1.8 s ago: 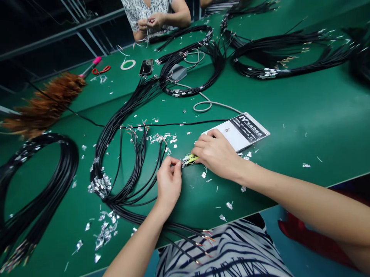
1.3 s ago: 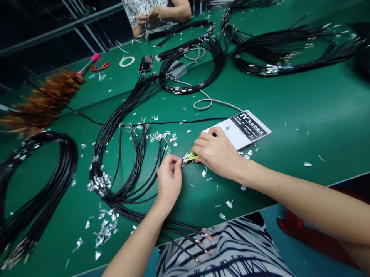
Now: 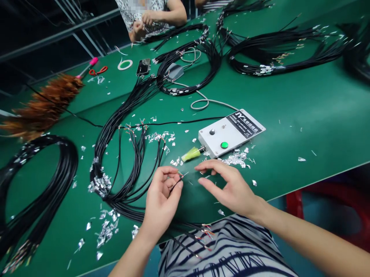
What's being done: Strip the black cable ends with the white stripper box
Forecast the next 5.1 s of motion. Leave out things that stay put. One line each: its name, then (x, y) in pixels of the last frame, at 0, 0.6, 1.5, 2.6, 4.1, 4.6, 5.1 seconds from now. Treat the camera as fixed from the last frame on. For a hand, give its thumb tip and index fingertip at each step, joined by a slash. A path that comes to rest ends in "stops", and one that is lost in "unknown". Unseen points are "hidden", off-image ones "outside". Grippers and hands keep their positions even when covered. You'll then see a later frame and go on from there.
black cable: (175, 183) (177, 186) (158, 170) (158, 170) hidden hidden hidden
black cable: hidden hidden (188, 202) (187, 190) (178, 186) (180, 178) (184, 180)
left hand: (186, 180)/(177, 173) (170, 189)/(173, 191) (191, 201)/(195, 205) (189, 189)/(191, 193) (190, 187)/(189, 177) (185, 175)/(184, 177) (187, 177)/(187, 186)
right hand: (201, 177)/(197, 171) (193, 174)/(192, 175) (206, 182)/(202, 184) (196, 186)/(199, 182) (180, 184)/(183, 182) (187, 176)/(189, 180) (188, 178)/(193, 183)

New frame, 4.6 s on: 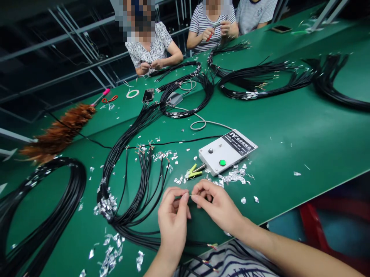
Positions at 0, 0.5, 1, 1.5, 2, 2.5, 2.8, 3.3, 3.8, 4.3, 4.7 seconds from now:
black cable: (185, 196) (189, 198) (186, 196) (177, 182) (179, 179) (180, 181) (177, 181) (161, 180) hidden hidden hidden
black cable: hidden hidden hidden hidden hidden (186, 241) (186, 241) (186, 241) (186, 241) (196, 210) (187, 201)
left hand: (189, 193)/(188, 195) (191, 195)/(191, 205) (192, 189)/(187, 198) (186, 175)/(181, 182) (186, 175)/(183, 180) (187, 175)/(182, 180) (183, 176)/(180, 181) (162, 187)/(159, 181) (134, 172)/(124, 177) (199, 213)/(201, 214) (189, 200)/(195, 206)
right hand: (191, 194)/(193, 198) (192, 196)/(197, 201) (193, 185)/(196, 189) (195, 167)/(199, 172) (196, 167)/(198, 171) (232, 166)/(226, 168) (232, 170)/(226, 175) (217, 204)/(209, 208) (211, 230)/(209, 226) (201, 202)/(204, 210) (199, 195)/(191, 192)

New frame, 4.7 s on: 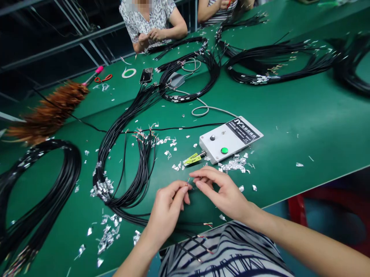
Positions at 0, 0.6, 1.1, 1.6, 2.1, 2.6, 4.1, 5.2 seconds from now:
black cable: (185, 187) (181, 185) (185, 187) (182, 185) (176, 174) (174, 169) (169, 168) hidden
black cable: hidden (187, 222) (187, 222) (187, 222) (187, 222) (187, 222) (187, 222) (186, 189)
left hand: (187, 186)/(192, 192) (185, 183)/(189, 189) (191, 186)/(193, 177) (182, 184)/(186, 187) (180, 172)/(182, 175) (179, 165)/(179, 169) (173, 165)/(173, 169) (190, 188)/(191, 192)
right hand: (197, 182)/(190, 178) (201, 187)/(193, 184) (187, 184)/(190, 188) (191, 186)/(190, 180) (196, 160)/(194, 157) (198, 153)/(199, 159) (235, 160)/(228, 160) (201, 183)/(194, 176)

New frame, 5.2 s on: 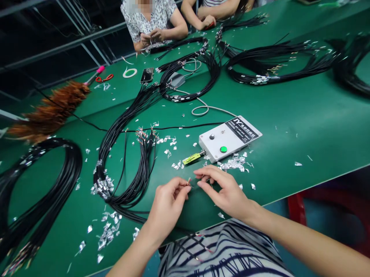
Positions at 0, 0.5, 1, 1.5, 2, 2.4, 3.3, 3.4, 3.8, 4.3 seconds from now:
left hand: (188, 185)/(190, 190) (187, 182)/(188, 187) (186, 183)/(186, 185) (184, 180)/(184, 170) (184, 183)/(183, 170) (184, 182)/(187, 173) (193, 183)/(191, 184) (189, 179)/(187, 182) (187, 180)/(184, 185) (186, 180)/(183, 184)
right hand: (199, 181)/(193, 173) (197, 184)/(189, 175) (185, 178)/(186, 180) (185, 178)/(186, 178) (184, 176)/(186, 180) (184, 180)/(186, 184) (188, 184)/(190, 190) (190, 184)/(192, 191) (194, 181)/(194, 185) (188, 183)/(188, 186)

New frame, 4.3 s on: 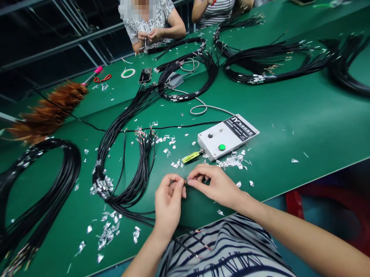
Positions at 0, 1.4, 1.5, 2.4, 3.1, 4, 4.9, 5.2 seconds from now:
black cable: (182, 183) (182, 184) (182, 186) (185, 187) (181, 181) (176, 173) (174, 164) (175, 163)
left hand: (185, 178)/(182, 182) (190, 185)/(185, 188) (191, 186)/(185, 189) (194, 186)/(196, 182) (184, 179)/(186, 183) (181, 171)/(182, 175) (180, 161)/(179, 165) (180, 161)/(181, 164)
right hand: (188, 181)/(188, 184) (185, 181)/(185, 183) (183, 181)/(185, 185) (186, 187)/(189, 188) (194, 176)/(193, 173) (195, 155)/(195, 157) (195, 149)/(194, 156) (197, 150)/(195, 157)

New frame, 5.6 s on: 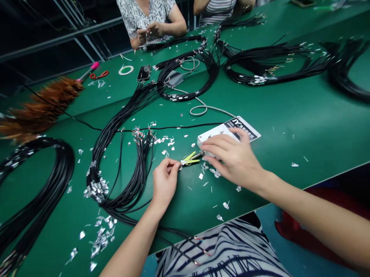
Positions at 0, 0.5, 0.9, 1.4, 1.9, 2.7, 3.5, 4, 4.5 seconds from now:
black cable: (174, 166) (170, 170) (150, 158) hidden hidden hidden hidden hidden hidden
black cable: (176, 232) (176, 232) (176, 232) (179, 219) (176, 187) (178, 189) (177, 189) (175, 192) (178, 190)
left hand: (180, 163)/(179, 167) (175, 167)/(175, 170) (165, 168)/(163, 168) (134, 156)/(125, 151) (177, 186)/(181, 190) (179, 187)/(183, 198) (176, 192)/(180, 194) (178, 192)/(180, 195) (183, 189)/(182, 193)
right hand: (207, 155)/(200, 152) (231, 159)/(227, 165) (208, 203)/(202, 204) (193, 217)/(191, 225) (195, 183)/(189, 173) (184, 184)/(182, 179) (190, 186)/(190, 184) (186, 187)/(185, 186) (181, 191)/(187, 191)

